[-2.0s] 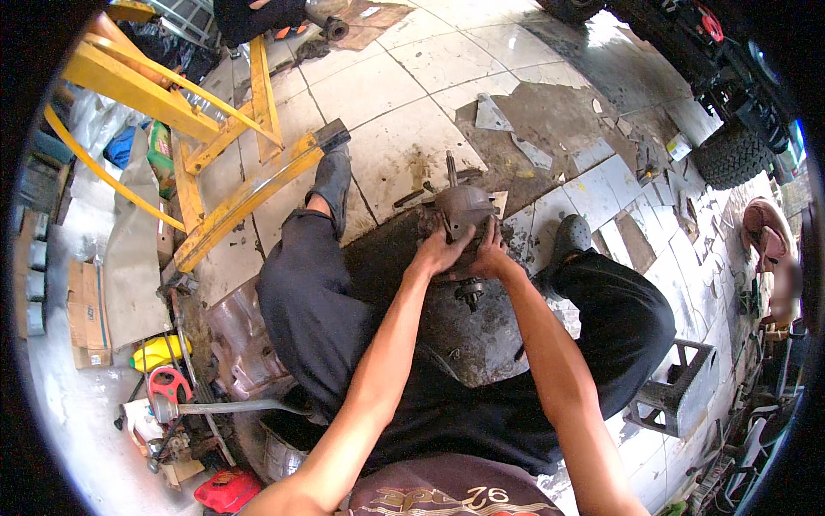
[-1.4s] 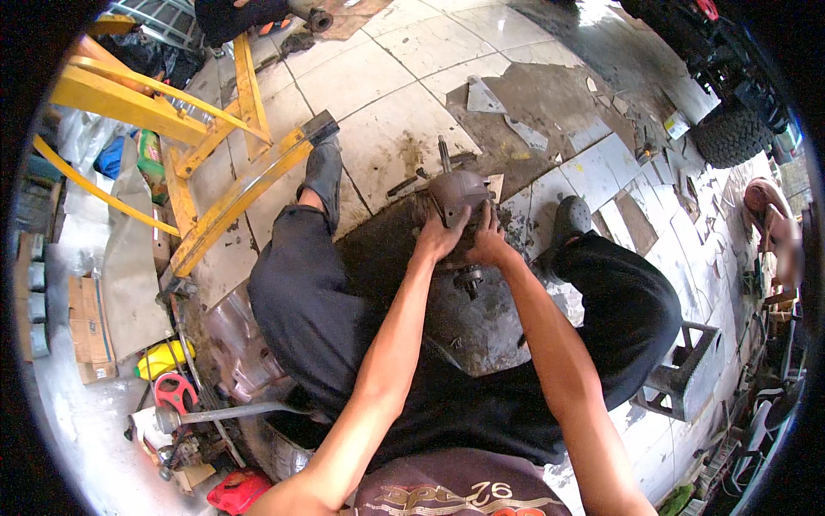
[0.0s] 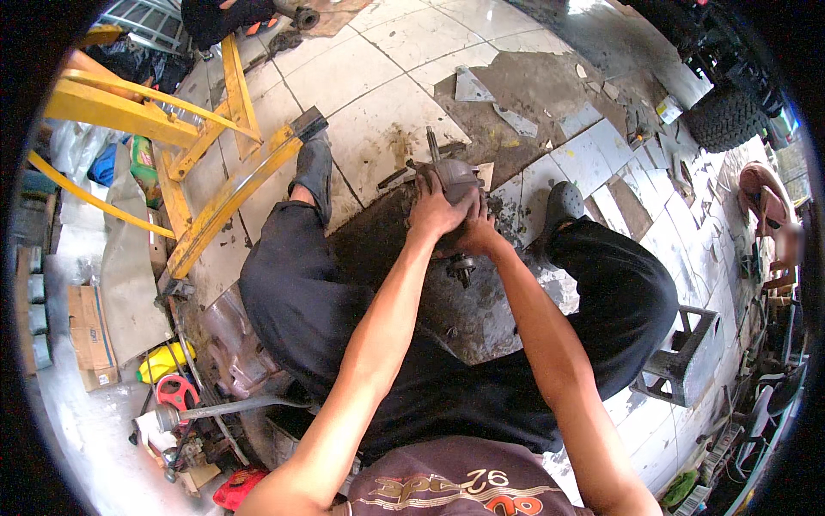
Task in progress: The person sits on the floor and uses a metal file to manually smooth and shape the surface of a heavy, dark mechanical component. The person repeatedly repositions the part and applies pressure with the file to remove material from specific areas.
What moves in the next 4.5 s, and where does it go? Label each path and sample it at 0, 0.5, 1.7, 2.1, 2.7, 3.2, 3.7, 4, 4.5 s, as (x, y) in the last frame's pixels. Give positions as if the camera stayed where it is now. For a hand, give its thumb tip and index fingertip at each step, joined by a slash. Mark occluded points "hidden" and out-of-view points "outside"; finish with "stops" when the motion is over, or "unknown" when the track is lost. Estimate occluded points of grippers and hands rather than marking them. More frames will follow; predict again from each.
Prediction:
left hand: (474, 191)/(429, 174) (479, 190)/(444, 166) (472, 187)/(440, 165) (471, 191)/(436, 162) (469, 194)/(428, 178) (470, 200)/(431, 204) (459, 208)/(422, 196) (459, 206)/(437, 204) (468, 220)/(433, 206)
right hand: (450, 245)/(464, 194) (446, 244)/(477, 188) (459, 244)/(480, 208) (468, 239)/(482, 206) (466, 239)/(483, 204) (470, 245)/(489, 205) (462, 243)/(481, 205) (462, 247)/(482, 205) (468, 241)/(489, 202)

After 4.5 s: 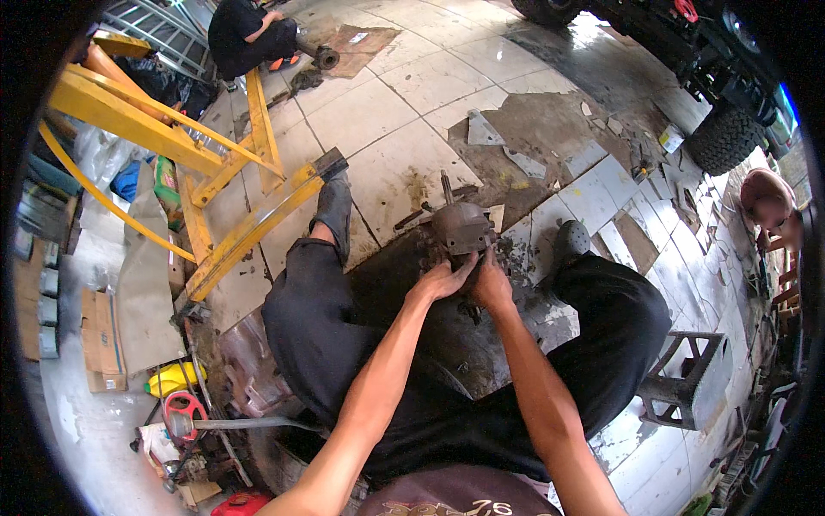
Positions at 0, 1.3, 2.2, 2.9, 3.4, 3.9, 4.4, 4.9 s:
left hand: (477, 258)/(445, 245) (468, 250)/(452, 248) (469, 242)/(439, 243) (470, 241)/(456, 248) (469, 234)/(459, 230) (467, 236)/(452, 234) (460, 228)/(438, 233) (460, 245)/(449, 255)
right hand: (477, 279)/(498, 242) (478, 279)/(496, 245) (464, 280)/(490, 240) (466, 286)/(492, 244) (471, 289)/(494, 247) (466, 294)/(488, 250) (464, 292)/(494, 251) (470, 277)/(499, 245)

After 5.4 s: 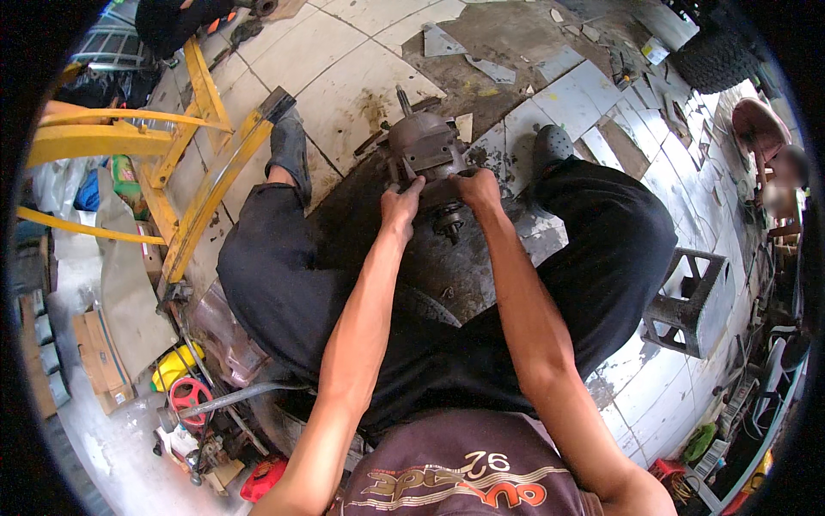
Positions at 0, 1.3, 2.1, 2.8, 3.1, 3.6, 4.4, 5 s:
dark metal gearbox housing with shaft: (425, 155) (429, 170) (423, 195) (416, 187) (413, 196) (422, 193) stops
gray sandpaper sheet: hidden (412, 207) (385, 172) (406, 145) (419, 160) (434, 160) (428, 160) (428, 156)
left hand: (424, 177)/(417, 180) (400, 184)/(394, 188) (392, 160)/(383, 163) (389, 180)/(370, 171) (380, 222)/(362, 209) (404, 200)/(386, 190) (389, 193)/(379, 183) (394, 194)/(379, 180)
right hand: (447, 179)/(467, 183) (432, 205)/(444, 209) (487, 141)/(487, 142) (424, 141)/(417, 121) (401, 198)/(393, 170) (412, 189)/(410, 158) stops

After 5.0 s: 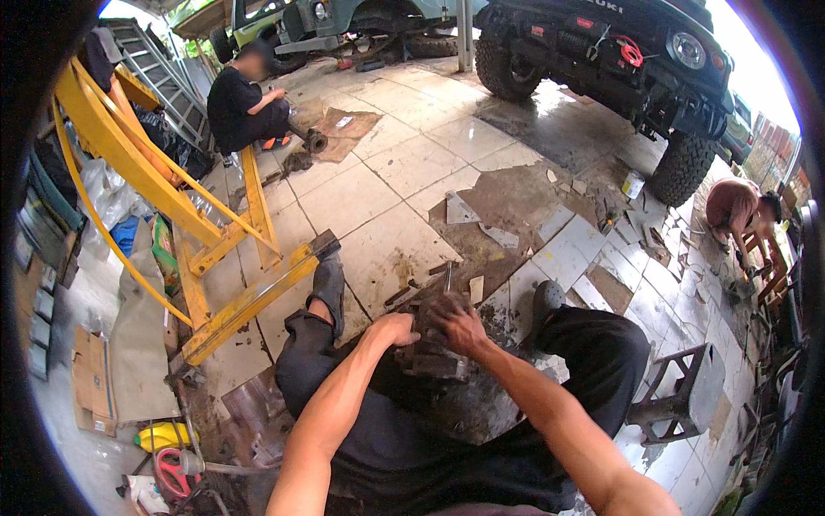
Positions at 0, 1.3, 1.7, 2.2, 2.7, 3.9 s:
left hand: (419, 339)/(406, 327) (419, 341)/(406, 331) (406, 339)/(404, 333) (405, 341)/(404, 333) (398, 333)/(397, 327) (407, 325)/(409, 318)

